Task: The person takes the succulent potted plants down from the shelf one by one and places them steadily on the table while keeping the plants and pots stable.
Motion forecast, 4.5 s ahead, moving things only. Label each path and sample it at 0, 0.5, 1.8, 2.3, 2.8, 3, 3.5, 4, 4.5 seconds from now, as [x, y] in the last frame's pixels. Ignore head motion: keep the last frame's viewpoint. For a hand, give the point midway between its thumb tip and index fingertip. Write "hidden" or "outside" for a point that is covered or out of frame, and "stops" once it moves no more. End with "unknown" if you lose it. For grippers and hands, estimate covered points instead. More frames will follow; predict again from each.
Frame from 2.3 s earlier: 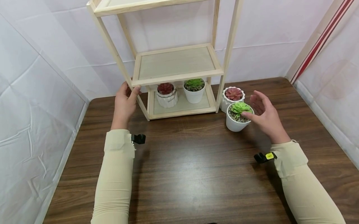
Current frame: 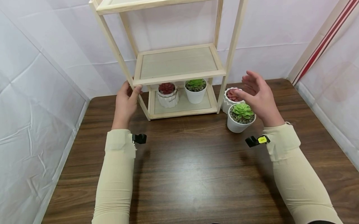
right hand: [241, 82] [237, 78] [227, 71] [220, 72] [218, 70] [218, 70] stops

